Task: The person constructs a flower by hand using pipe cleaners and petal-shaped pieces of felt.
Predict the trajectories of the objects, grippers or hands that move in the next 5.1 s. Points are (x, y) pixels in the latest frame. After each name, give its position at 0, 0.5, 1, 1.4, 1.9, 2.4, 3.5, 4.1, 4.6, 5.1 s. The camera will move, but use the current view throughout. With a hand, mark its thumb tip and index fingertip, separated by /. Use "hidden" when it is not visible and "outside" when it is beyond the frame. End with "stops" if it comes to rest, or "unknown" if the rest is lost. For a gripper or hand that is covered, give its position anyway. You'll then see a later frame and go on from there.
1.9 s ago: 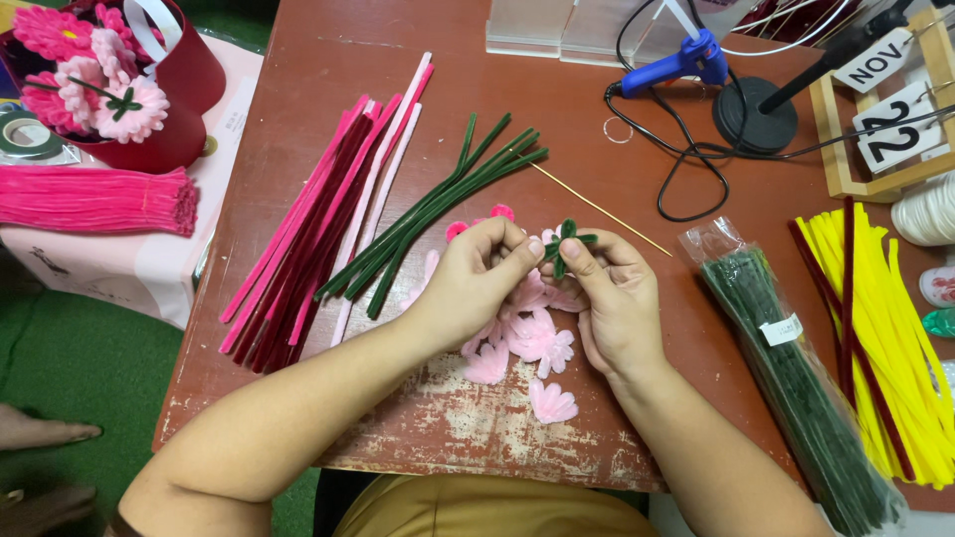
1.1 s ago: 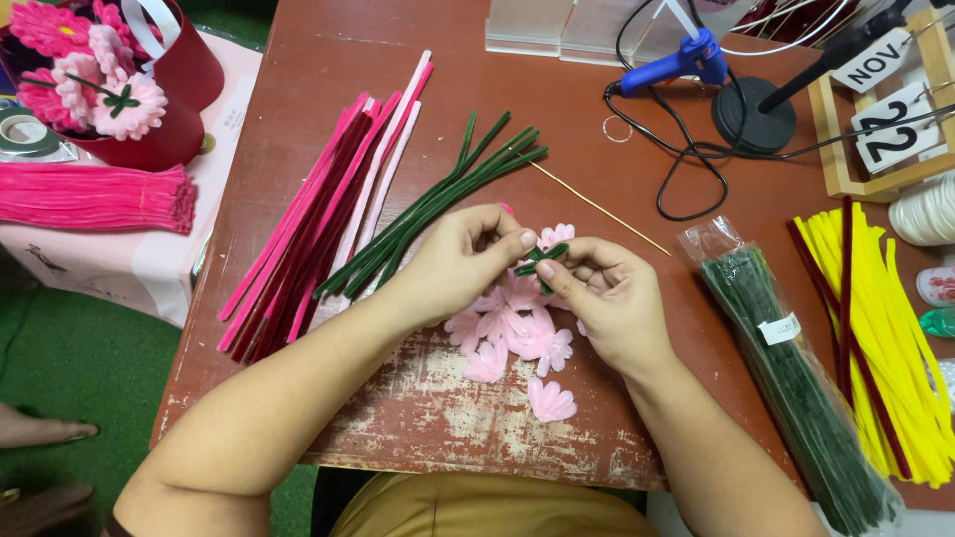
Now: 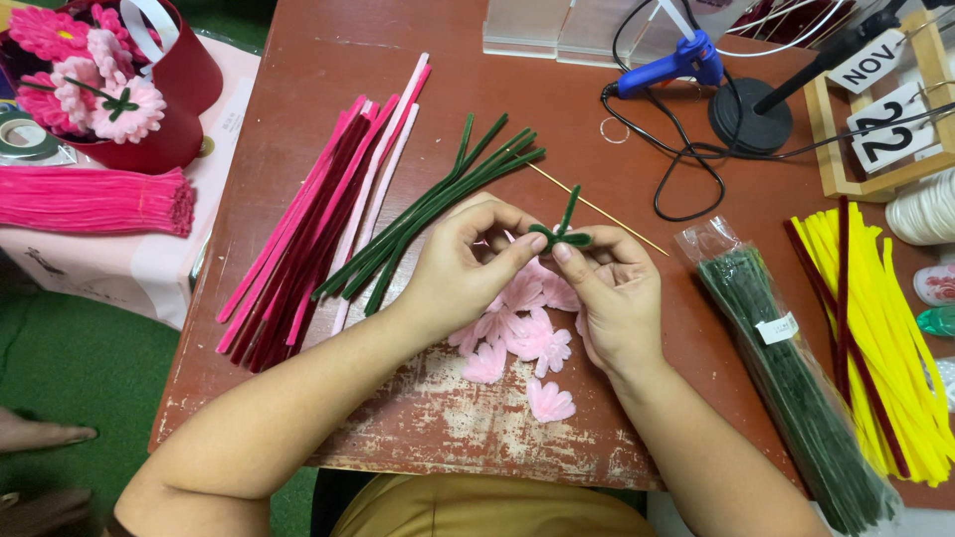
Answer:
green pipe cleaner sepal: (558, 236) (550, 245) (544, 238) (554, 240) (552, 232) (574, 217) stops
long green pipe cleaner: hidden hidden hidden hidden hidden hidden hidden (506, 134) (596, 226) (593, 221)
left hand: (538, 237)/(535, 225) (539, 235)/(540, 238) (529, 228)/(530, 225) (538, 236)/(540, 227) (543, 224)/(545, 218) (501, 197)/(507, 184) (442, 194)/(429, 187) (478, 184)/(477, 177) (565, 251)/(570, 251) (535, 248)/(543, 231)
right hand: (563, 246)/(573, 233) (550, 255)/(560, 245) (576, 235)/(556, 231) (552, 248)/(562, 228) (562, 247)/(566, 233) (588, 224)/(590, 219) (648, 184)/(634, 174) (640, 204)/(634, 187) (597, 228)/(597, 200) (624, 203)/(625, 178)

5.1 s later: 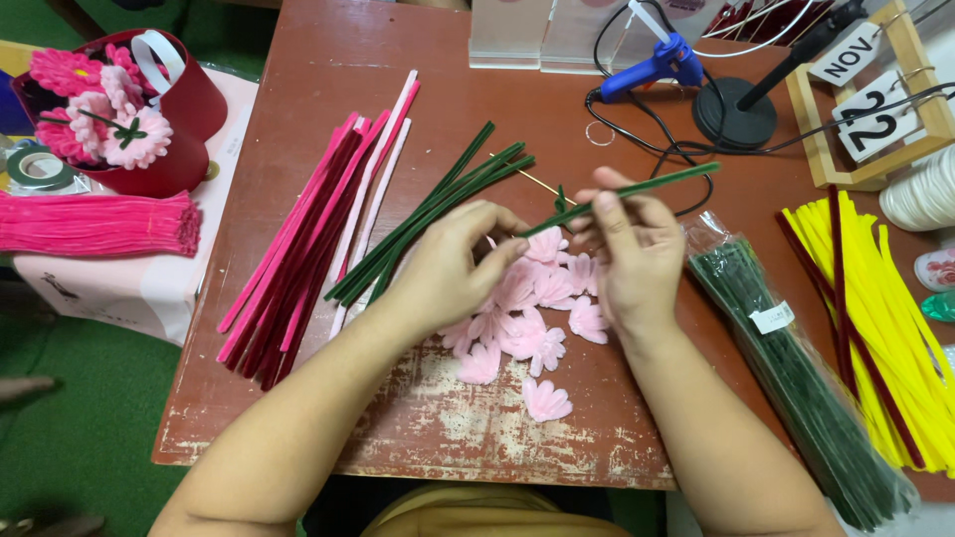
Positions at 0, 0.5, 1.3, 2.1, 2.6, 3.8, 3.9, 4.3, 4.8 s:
long green pipe cleaner: (575, 213) (653, 196) (687, 218) (705, 222) (659, 217) (631, 182) (628, 164) (635, 189) (660, 192)
left hand: (519, 242)/(526, 225) (528, 229)/(531, 210) (528, 234)/(525, 193) (485, 198)/(478, 191) (529, 234)/(531, 217) (535, 260)/(535, 244) (532, 259)/(533, 244) (543, 262)/(537, 245) (537, 262)/(525, 259)
right hand: (604, 195)/(605, 171) (568, 211)/(570, 198) (569, 217)/(566, 211) (574, 215)/(571, 211) (570, 218)/(565, 215) (562, 224)/(553, 229) (562, 223)/(552, 228) (552, 231)/(546, 231) (545, 244)/(540, 240)

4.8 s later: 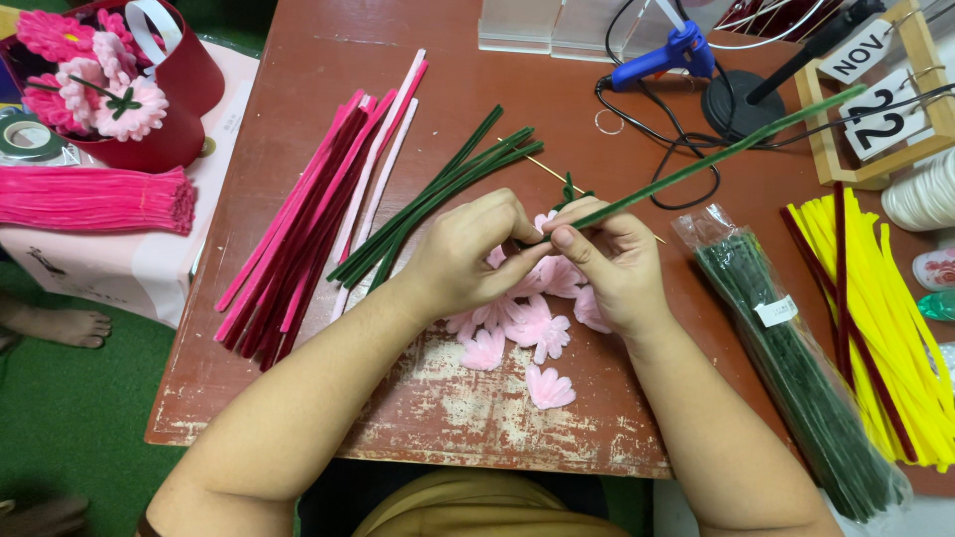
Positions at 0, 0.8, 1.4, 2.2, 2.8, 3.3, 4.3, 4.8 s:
long green pipe cleaner: (679, 176) (595, 303) (600, 281) (582, 289) (547, 296) (544, 305) (595, 321) (584, 273)
left hand: (550, 245)/(538, 242) (522, 209)/(506, 222) (528, 195)/(532, 191) (534, 217)/(533, 204) (536, 224)/(535, 217) (536, 216)/(543, 199) (530, 237)/(539, 250) (530, 248)/(525, 253)
right hand: (557, 227)/(552, 224) (537, 244)/(545, 221) (577, 209)/(581, 196) (558, 225)/(563, 218) (543, 232)/(547, 224) (550, 231)/(547, 235) (561, 253)/(541, 266) (538, 260)/(537, 250)

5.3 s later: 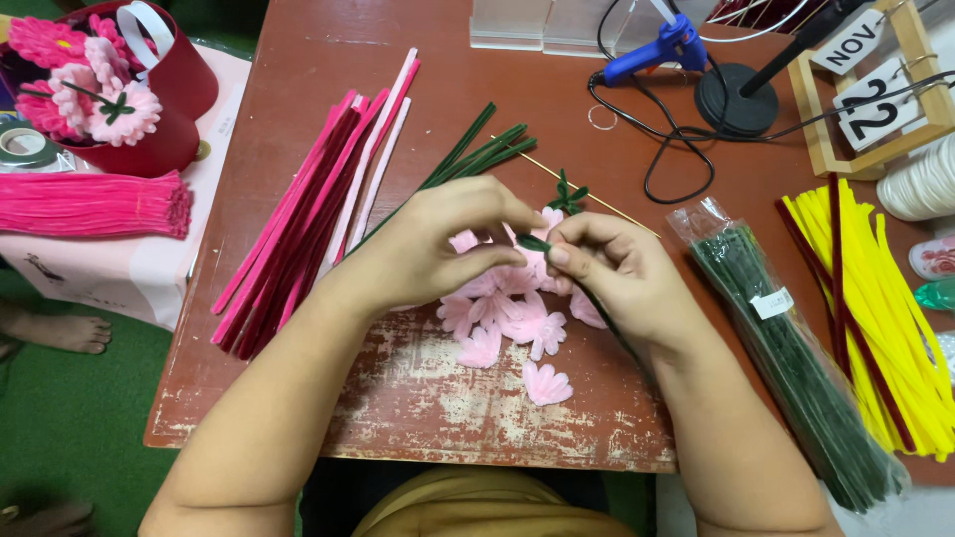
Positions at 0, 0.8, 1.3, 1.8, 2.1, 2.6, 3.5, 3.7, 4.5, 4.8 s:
long green pipe cleaner: (582, 288) (545, 257) (534, 244) (537, 232) (559, 256) (541, 219) (564, 219) (551, 223) (539, 262) (553, 221)
left hand: (531, 255)/(544, 223) (534, 246)/(540, 247) (519, 232)/(520, 235) (521, 213)/(525, 217) (543, 219)/(539, 209) (529, 217)/(529, 218) (535, 247)/(533, 244) (543, 237)/(542, 236) (538, 227)/(529, 225) (542, 229)/(539, 235)
right hand: (551, 252)/(545, 257) (540, 258)/(539, 253) (542, 243)/(538, 243) (544, 238)/(539, 238) (545, 228)/(554, 219) (554, 228)/(553, 217) (558, 216)/(575, 211) (565, 215)/(577, 217) (550, 231)/(561, 210) (555, 227)/(563, 220)

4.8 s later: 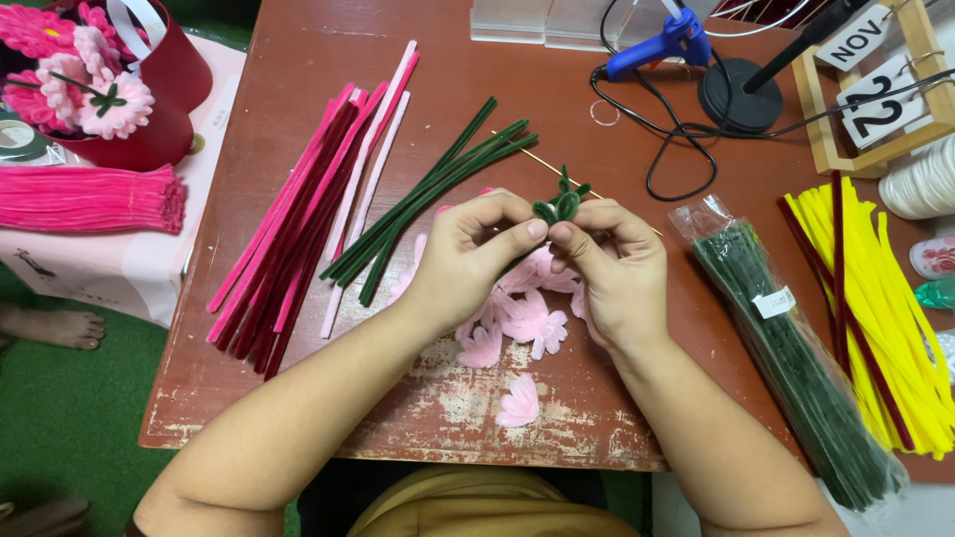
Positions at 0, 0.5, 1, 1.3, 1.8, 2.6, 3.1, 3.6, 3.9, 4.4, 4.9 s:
long green pipe cleaner: (555, 219) (544, 241) (546, 268) (560, 302) (567, 293) (546, 264) (538, 291) (578, 267) (538, 261) (533, 256) (545, 209)
left hand: (544, 227)/(541, 233) (542, 211)/(541, 204) (531, 227)/(554, 214) (531, 266)/(539, 266) (523, 253)/(526, 257) (535, 256)/(550, 231) (533, 277)/(534, 276) (525, 246)/(527, 245) (531, 238)/(542, 234) (526, 221)/(534, 221) (529, 213)/(534, 196)
right hand: (557, 225)/(565, 218) (553, 220)/(552, 218) (542, 252)/(541, 252) (548, 279)/(541, 278) (551, 262)/(535, 275) (554, 260)/(550, 264) (539, 280)/(539, 286) (545, 251)/(544, 247) (549, 254)/(546, 259) (542, 251)/(536, 255) (550, 228)/(557, 206)

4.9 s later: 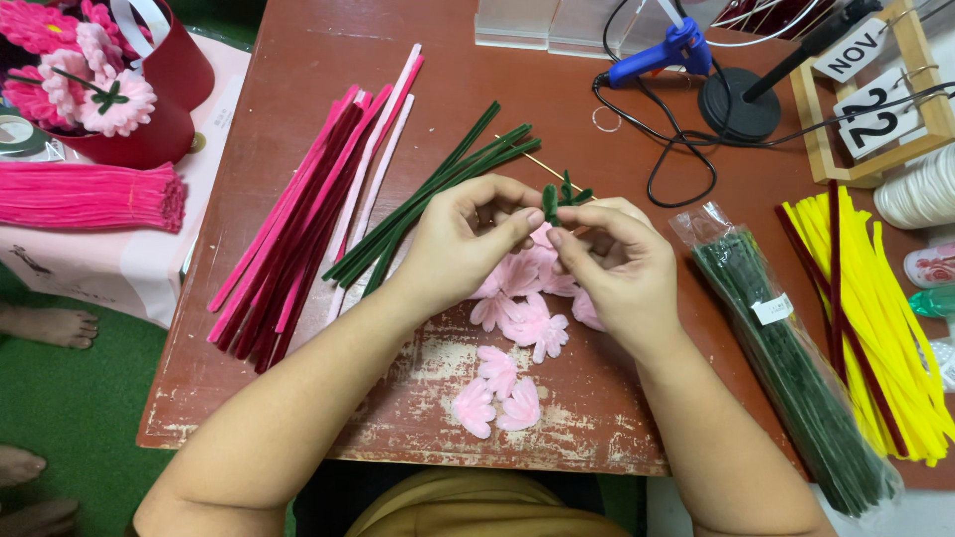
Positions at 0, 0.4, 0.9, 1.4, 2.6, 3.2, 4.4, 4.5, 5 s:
long green pipe cleaner: (551, 213) (551, 212) (546, 222) (550, 226) (557, 227) (551, 236) (556, 237) (554, 240) (561, 301)
left hand: (535, 217)/(539, 200) (539, 214)/(544, 200) (536, 222)/(541, 220) (534, 235)/(541, 235) (539, 219)/(540, 220) (546, 225)/(543, 227) (545, 235)/(543, 234) (542, 234)/(536, 235) (541, 264)/(548, 268)
right hand: (555, 232)/(563, 210) (564, 224)/(566, 212) (560, 226)/(561, 215) (572, 219)/(574, 211) (565, 229)/(565, 206) (560, 232)/(567, 209) (566, 225)/(566, 220) (564, 230)/(561, 225) (561, 283)/(538, 283)

